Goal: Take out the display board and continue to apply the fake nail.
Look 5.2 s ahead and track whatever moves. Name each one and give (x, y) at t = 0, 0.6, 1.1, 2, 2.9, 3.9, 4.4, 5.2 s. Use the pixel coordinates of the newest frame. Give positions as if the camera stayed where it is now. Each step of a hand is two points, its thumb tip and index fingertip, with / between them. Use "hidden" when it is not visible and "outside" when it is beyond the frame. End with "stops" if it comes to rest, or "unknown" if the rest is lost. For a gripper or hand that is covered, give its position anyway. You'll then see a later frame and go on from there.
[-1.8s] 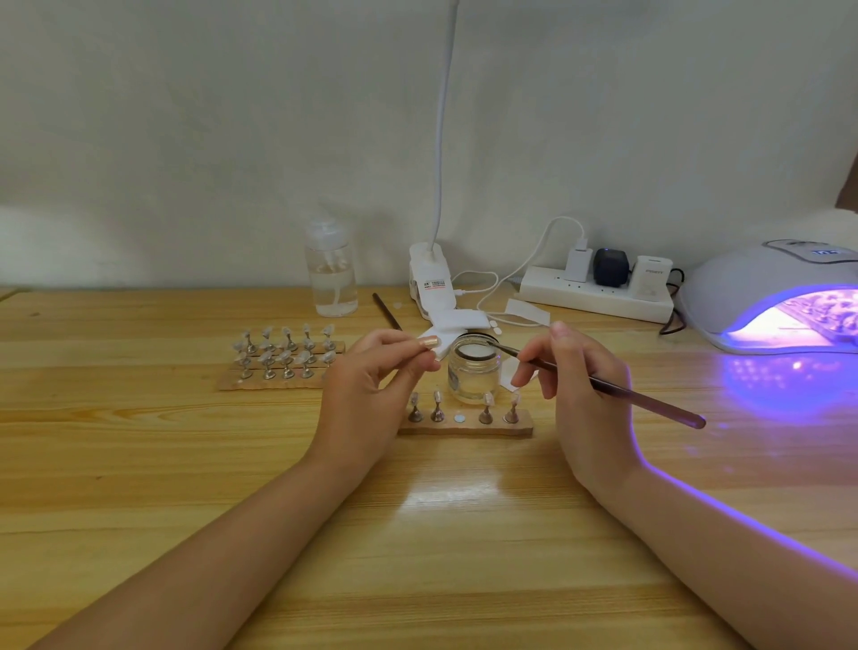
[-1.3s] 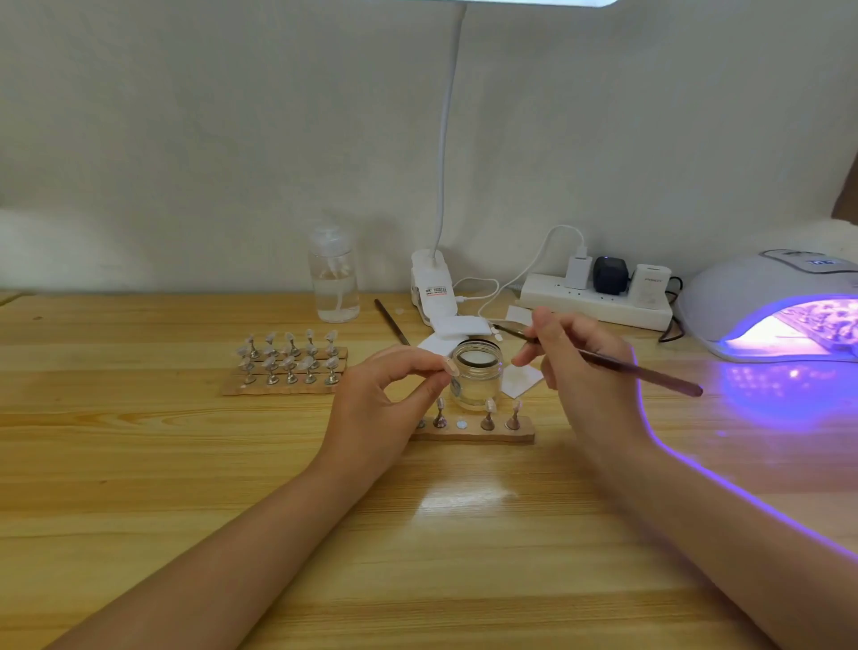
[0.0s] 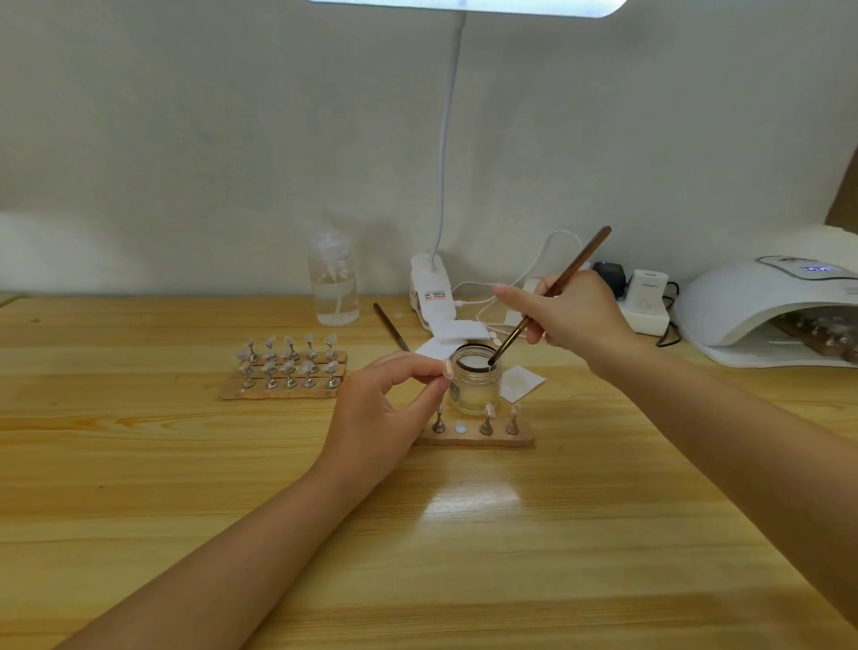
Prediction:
brown nail brush: (548, 296) (578, 291) (585, 305) (565, 370) (573, 364) (564, 376) stops
left hand: (448, 378)/(462, 372) (445, 378)/(462, 370) (443, 378)/(460, 371) (446, 380)/(459, 373) (447, 381)/(453, 362) (444, 378)/(451, 356) (445, 377)/(456, 368) (445, 385)/(457, 376)
right hand: (492, 281)/(523, 319) (526, 267)/(545, 307) (535, 277)/(551, 318) (497, 323)/(484, 354) (517, 313)/(493, 348) (507, 324)/(480, 361) (506, 322)/(485, 355) (511, 323)/(487, 358)

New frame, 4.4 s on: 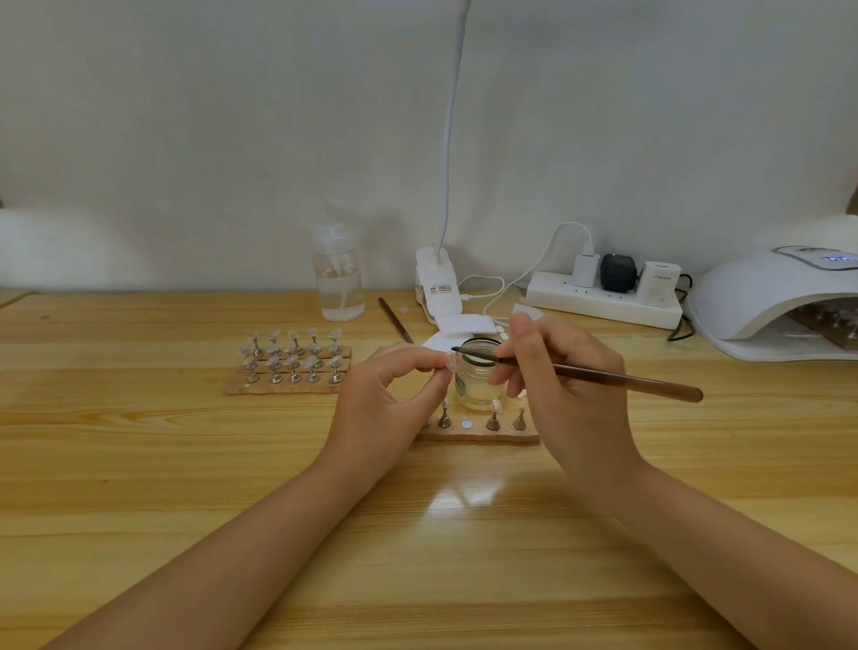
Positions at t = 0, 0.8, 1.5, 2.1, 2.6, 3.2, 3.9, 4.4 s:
brown nail brush: (576, 373) (579, 370) (588, 363) (587, 359) (572, 364) (572, 362) (592, 349) (570, 381)
right hand: (514, 314)/(492, 348) (519, 315)/(493, 351) (523, 306)/(498, 351) (517, 317)/(500, 365) (501, 319)/(489, 366) (500, 316)/(485, 361) (528, 303)/(504, 344) (500, 324)/(479, 361)

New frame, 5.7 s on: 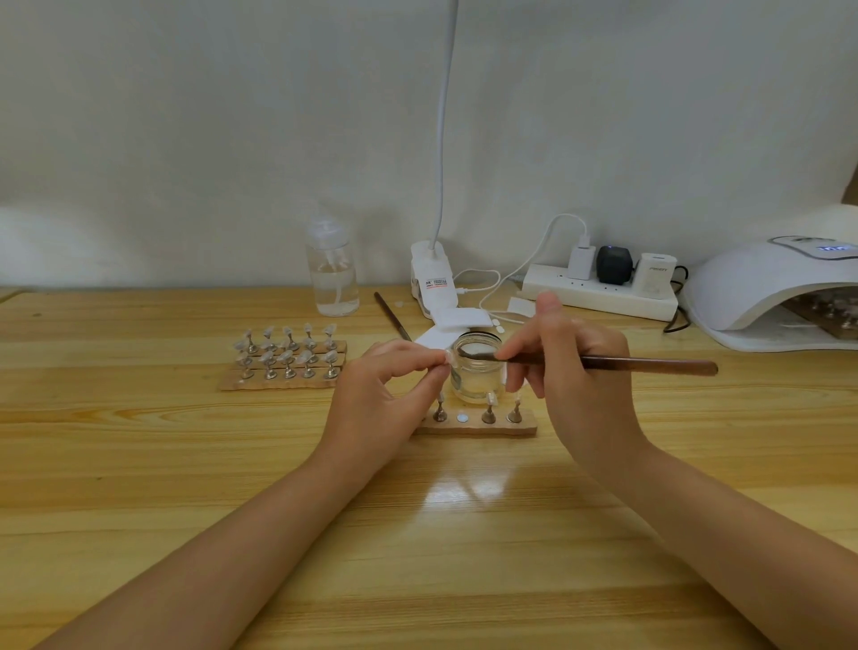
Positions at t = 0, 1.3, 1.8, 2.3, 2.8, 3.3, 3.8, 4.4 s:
brown nail brush: (590, 362) (589, 367) (569, 380) (560, 382) (572, 384) stops
right hand: (534, 286)/(494, 355) (540, 292)/(490, 359) (516, 311)/(474, 368) (502, 316)/(470, 362) (513, 313)/(480, 364) (514, 320)/(480, 382) (513, 323)/(477, 377) (519, 316)/(476, 378)

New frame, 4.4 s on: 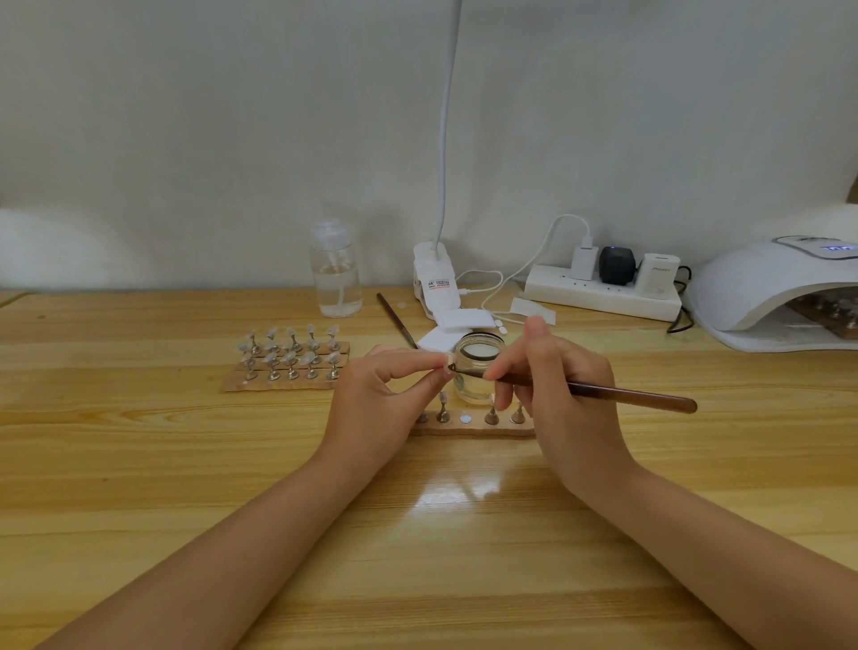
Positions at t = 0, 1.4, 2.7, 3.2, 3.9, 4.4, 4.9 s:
brown nail brush: (574, 387) (594, 374) (589, 374) (587, 379) (576, 379) (572, 376) (553, 387)
fake nail on metal stand: (448, 362) (452, 366) (465, 376) (468, 395) (470, 403) (468, 405) (454, 405)
left hand: (451, 370)/(457, 348) (454, 374)/(466, 364) (476, 384)/(479, 379) (484, 402)/(474, 364) (482, 414)/(471, 370) (480, 412)/(464, 367) (473, 426)/(462, 372)
right hand: (522, 317)/(479, 379) (545, 305)/(500, 375) (555, 319)/(518, 354) (546, 322)/(512, 358) (531, 326)/(505, 354) (518, 325)/(508, 332) (496, 352)/(485, 357)

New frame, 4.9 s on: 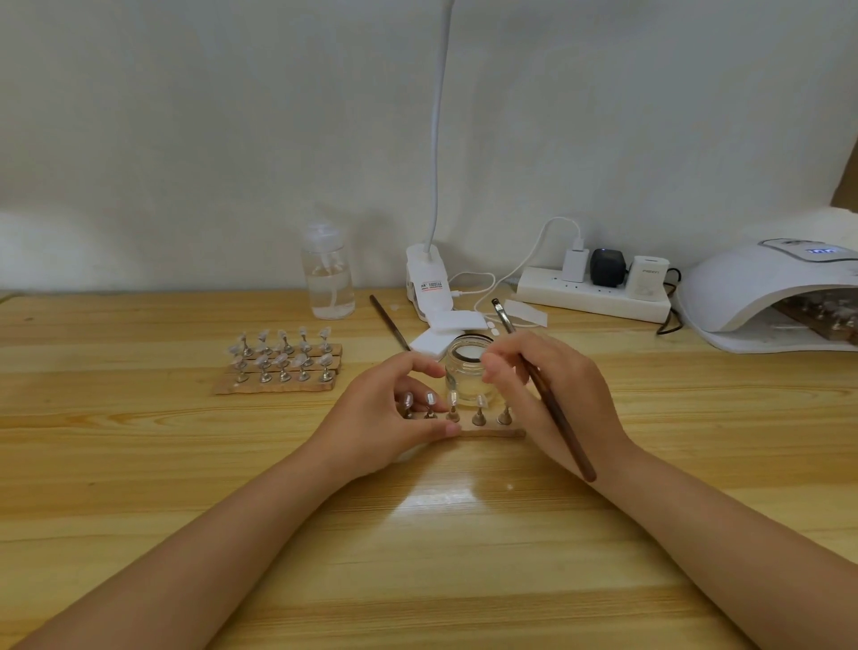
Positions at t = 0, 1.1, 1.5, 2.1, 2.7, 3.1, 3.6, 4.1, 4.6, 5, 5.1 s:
brown nail brush: (543, 389) (517, 407) (520, 400) (522, 397) (597, 353) (574, 330) (499, 304) (546, 285) (569, 275) (575, 286) (584, 282)
fake nail on metal stand: (479, 411) (465, 403) (458, 388) (451, 379) (443, 371) stops
left hand: (464, 428)/(453, 374) (466, 427)/(448, 359) (467, 416)/(457, 385) (456, 392)/(453, 380) (445, 379)/(457, 356) (446, 380)/(454, 365) (441, 377)/(450, 364) stops
right hand: (486, 354)/(476, 359) (455, 400)/(459, 381) (451, 386)/(461, 362) (448, 381)/(460, 352) (561, 303)/(512, 300) (524, 294)/(528, 325) (444, 307)/(478, 325) (498, 269)/(523, 309) (523, 257)/(542, 297) (527, 267)/(546, 306) (536, 260)/(553, 301)

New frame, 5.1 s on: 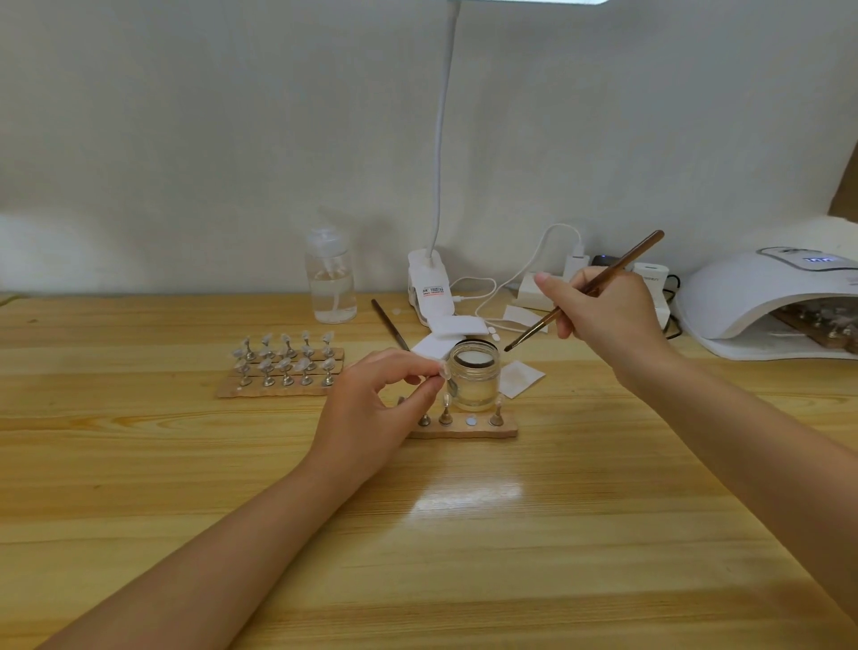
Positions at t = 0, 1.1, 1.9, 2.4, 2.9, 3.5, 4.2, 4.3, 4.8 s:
brown nail brush: (585, 290) (551, 381) (559, 382) (562, 373) (560, 375) (557, 373) (563, 370) (555, 374) (574, 373)
right hand: (537, 267)/(554, 307) (501, 327)/(471, 354) (509, 328)/(476, 367) (519, 312)/(485, 356) (517, 319)/(479, 365) (511, 316)/(478, 359) (518, 310)/(485, 357) (512, 318)/(475, 359) (523, 309)/(491, 371)

